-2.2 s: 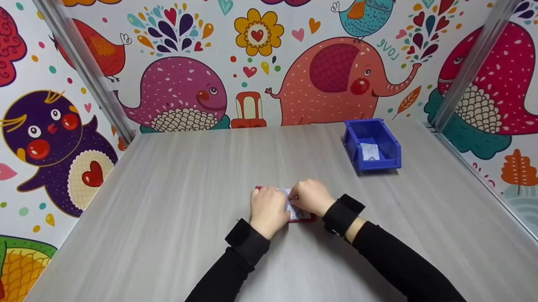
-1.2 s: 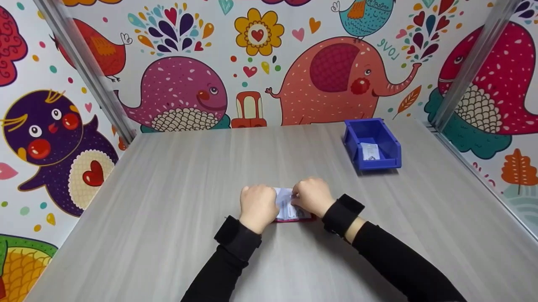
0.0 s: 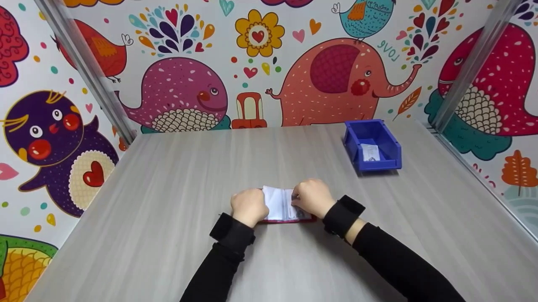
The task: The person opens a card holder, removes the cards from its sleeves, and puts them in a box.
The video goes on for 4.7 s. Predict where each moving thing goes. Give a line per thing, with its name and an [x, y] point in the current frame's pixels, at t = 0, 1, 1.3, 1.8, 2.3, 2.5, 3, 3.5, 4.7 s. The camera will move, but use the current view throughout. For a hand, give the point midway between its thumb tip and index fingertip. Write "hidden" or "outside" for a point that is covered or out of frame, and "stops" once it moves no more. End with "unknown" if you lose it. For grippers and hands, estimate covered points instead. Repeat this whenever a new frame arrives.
left hand: [261, 212] [261, 213] [261, 212] [262, 211] [262, 211] [262, 211] [262, 211] [261, 211] [280, 209]
right hand: [292, 204] [292, 204] [292, 204] [294, 203] [302, 200] [305, 202] stops

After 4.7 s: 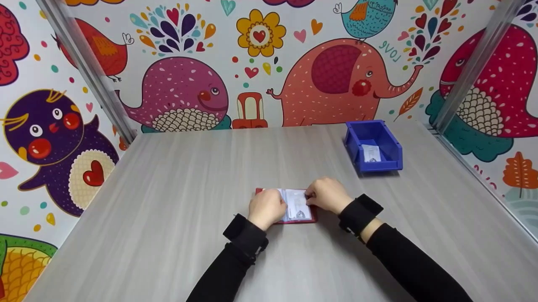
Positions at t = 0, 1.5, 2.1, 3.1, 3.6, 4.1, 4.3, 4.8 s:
white printed card: [298, 206] [298, 205] [297, 205] [288, 204] [285, 203] [279, 198] [278, 193] [284, 183]
left hand: [280, 210] [286, 215] [286, 215] [274, 213] [271, 212] [263, 208] [262, 205] [269, 198]

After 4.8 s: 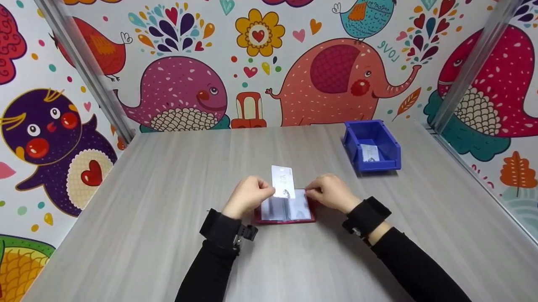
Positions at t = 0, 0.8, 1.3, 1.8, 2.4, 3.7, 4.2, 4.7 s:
white printed card: [283, 182] [292, 183] [293, 180] [294, 179] [316, 167] [370, 144] [379, 140] [377, 141]
left hand: [268, 198] [279, 199] [280, 200] [284, 198] [260, 202] [258, 207] stops
right hand: [305, 196] [302, 199] [303, 197] [306, 195] [327, 182] [379, 157] [387, 153] [386, 154]

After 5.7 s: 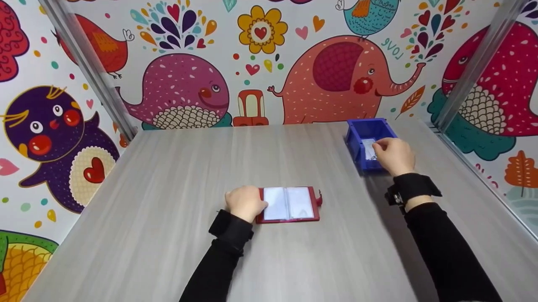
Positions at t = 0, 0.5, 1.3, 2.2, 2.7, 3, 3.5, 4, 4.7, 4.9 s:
right hand: [375, 148] [354, 150] [317, 175] [307, 192] [307, 195] [307, 196] [307, 197] [305, 200] [300, 202] [299, 203]

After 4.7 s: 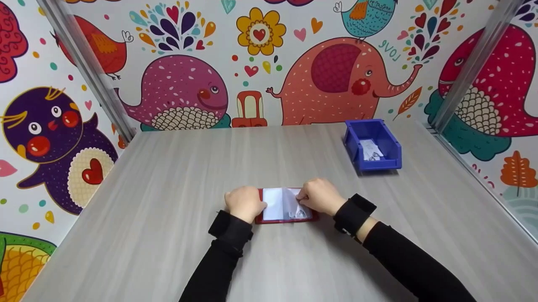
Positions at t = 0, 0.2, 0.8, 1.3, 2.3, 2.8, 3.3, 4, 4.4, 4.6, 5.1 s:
left hand: [260, 206] [260, 206] [262, 202] [285, 204] [291, 213] [288, 211] [285, 209] [272, 208] [265, 208] stops

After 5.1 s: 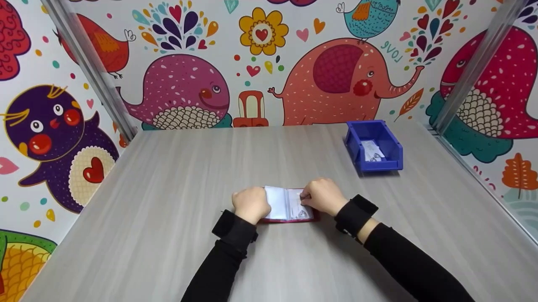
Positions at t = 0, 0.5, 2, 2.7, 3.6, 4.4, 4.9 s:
left hand: [263, 210] [263, 210] [261, 207] [262, 208] [266, 207] [282, 210] [284, 211]

